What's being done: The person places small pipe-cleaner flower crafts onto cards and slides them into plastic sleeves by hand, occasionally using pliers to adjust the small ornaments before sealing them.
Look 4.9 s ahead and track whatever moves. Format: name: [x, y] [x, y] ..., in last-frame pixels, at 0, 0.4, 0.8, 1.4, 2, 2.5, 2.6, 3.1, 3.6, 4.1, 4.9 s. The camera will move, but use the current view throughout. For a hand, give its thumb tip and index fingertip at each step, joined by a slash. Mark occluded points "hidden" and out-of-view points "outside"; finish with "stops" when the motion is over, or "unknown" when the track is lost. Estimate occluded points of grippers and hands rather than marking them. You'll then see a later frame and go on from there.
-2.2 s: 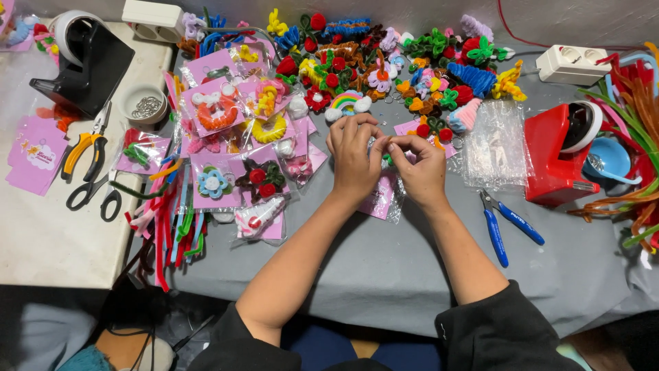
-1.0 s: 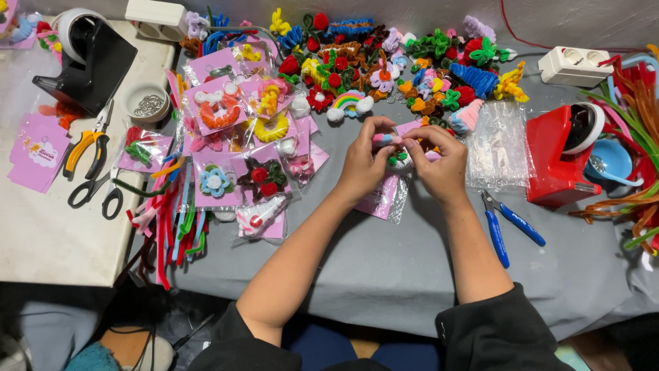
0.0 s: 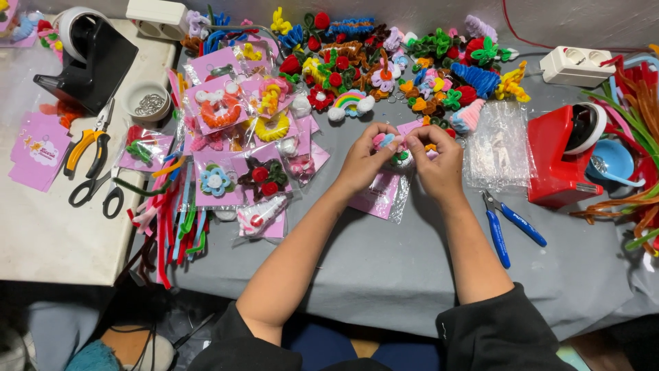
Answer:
pink and blue pipe-cleaner keychain: [389, 142] [398, 136] [398, 138] hidden hidden hidden hidden hidden [392, 142] [391, 181] [390, 186]
pink and blue pipe-cleaner keychain: hidden hidden hidden hidden hidden hidden hidden hidden hidden [370, 158] [389, 142]
left hand: [398, 145]/[398, 135] [395, 142]/[389, 135] [399, 137]/[396, 134] [396, 137]/[395, 143] [397, 135]/[398, 136] [394, 138]/[391, 141] [393, 137]/[391, 141] [392, 137]/[391, 139] [383, 129]/[386, 134] [376, 171]/[371, 139] [389, 150]/[399, 117]
right hand: [410, 135]/[407, 139] [400, 137]/[408, 127] [400, 139]/[405, 131] [391, 149]/[398, 147] [401, 140]/[403, 138] [398, 146]/[398, 148] [397, 145]/[397, 147] [395, 138]/[395, 141] [390, 143]/[396, 134] [394, 173]/[392, 163] [399, 156]/[399, 150]

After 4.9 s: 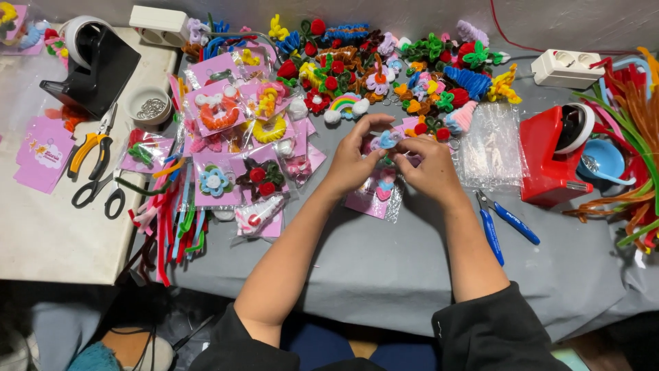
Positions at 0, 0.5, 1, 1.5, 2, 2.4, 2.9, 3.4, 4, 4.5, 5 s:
left hand: [383, 150]/[392, 118] [390, 141]/[390, 133] [388, 137]/[385, 132] [391, 138]/[388, 132] [390, 137]/[389, 133] [389, 137]/[389, 135] [389, 142]/[386, 147] [387, 144]/[384, 148] [393, 140]/[395, 142] [391, 142]/[395, 144] [387, 138]/[391, 141]
right hand: [394, 156]/[394, 150] [399, 139]/[399, 122] [394, 141]/[400, 135] [392, 139]/[398, 136] [391, 139]/[395, 138] [391, 139]/[396, 137] [388, 144]/[394, 144] [388, 144]/[390, 151] [400, 137]/[403, 137] [397, 138]/[399, 144] [398, 136]/[398, 138]

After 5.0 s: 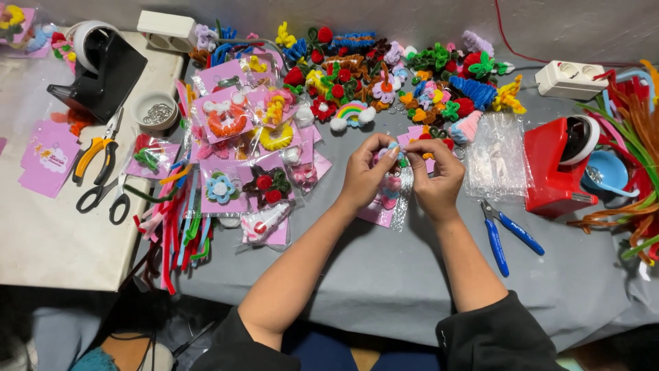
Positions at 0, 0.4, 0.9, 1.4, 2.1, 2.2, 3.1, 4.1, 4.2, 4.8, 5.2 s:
pink and blue pipe-cleaner keychain: [389, 195] [389, 195] [389, 195] [389, 195] [389, 195] [389, 195] [389, 195] [389, 195] [389, 195] [389, 195] [374, 202]
pink and blue pipe-cleaner keychain: [389, 150] [391, 151] [395, 150] [399, 157] [401, 158] [399, 156] [414, 176] [395, 168] [392, 176] [409, 189] [421, 198]
left hand: [394, 149]/[398, 152] [398, 148]/[401, 147] [390, 147]/[394, 139] [394, 149]/[395, 144] [399, 150]/[398, 142] [395, 147]/[394, 139] [378, 152]/[390, 134] [375, 168]/[380, 146] [374, 168]/[378, 148] [376, 168]/[373, 150] [373, 168]/[367, 162]
right hand: [406, 148]/[406, 150] [411, 146]/[410, 146] [425, 138]/[423, 136] [403, 151]/[403, 152] [413, 144]/[411, 142] [421, 140]/[418, 133] [414, 165]/[409, 149] [400, 157]/[395, 143] [392, 169]/[389, 149] [415, 165]/[398, 155] [375, 205]/[377, 193]

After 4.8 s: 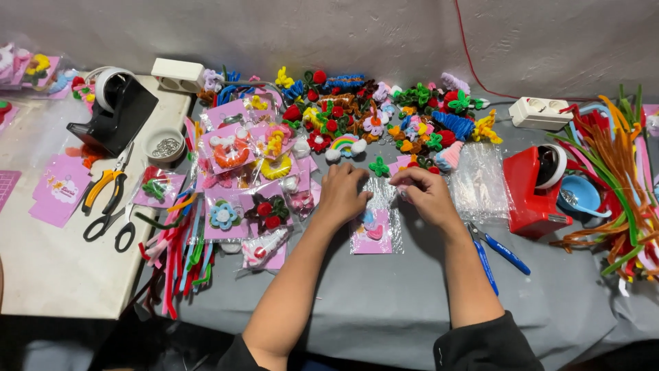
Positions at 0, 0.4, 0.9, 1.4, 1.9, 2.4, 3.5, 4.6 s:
pink and blue pipe-cleaner keychain: [373, 226] [366, 228] [410, 240] [410, 239] [410, 239] [410, 234] [390, 172] [382, 194]
pink and blue pipe-cleaner keychain: [399, 216] [411, 225] [425, 235] stops
clear plastic sleeve with pink card: [373, 230] [372, 239] [378, 234] [368, 244] [376, 234] [379, 228] [388, 232] [377, 225]
left hand: [370, 197]/[366, 180] [366, 197]/[361, 191] [373, 191]/[373, 190] [381, 187]/[372, 188] [375, 181]/[368, 186] [373, 178]/[371, 181] [379, 184]/[383, 190] [380, 178]/[378, 168]
right hand: [405, 194]/[389, 185] [369, 232]/[370, 220] [405, 218]/[410, 221] [389, 196]/[394, 196] [414, 198]/[413, 193] [405, 240]/[406, 223] [392, 162]/[388, 156] [383, 185]/[383, 176]

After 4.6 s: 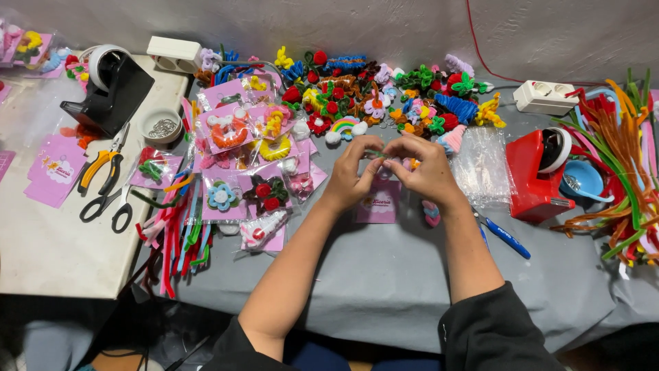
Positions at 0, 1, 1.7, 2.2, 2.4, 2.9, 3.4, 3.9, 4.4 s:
pink and blue pipe-cleaner keychain: [383, 171] [384, 183] [381, 183] [379, 184] [380, 183] [380, 184] [380, 182] [381, 185] [386, 190]
pink and blue pipe-cleaner keychain: [431, 212] [431, 212] [431, 212] [431, 212] [431, 212] [433, 197] [423, 115] [403, 151] [406, 167]
clear plastic sleeve with pink card: [378, 200] [381, 197] [377, 188] [381, 186] [381, 183] [383, 184] [383, 184] [383, 186] [386, 191]
left hand: [381, 155]/[379, 145] [388, 179]/[388, 144] [381, 172]/[383, 142] [385, 182]/[382, 137] [383, 178]/[381, 136] [383, 186]/[379, 139] [383, 186]/[382, 138] [389, 190]/[390, 143] [391, 196]/[396, 153]
right hand: [384, 163]/[384, 154] [385, 161]/[380, 149] [388, 166]/[379, 144] [419, 147]/[420, 135] [426, 196]/[430, 186] [430, 183]/[425, 178] [436, 106]/[445, 107] [415, 136]/[411, 131] [412, 157]/[403, 141]

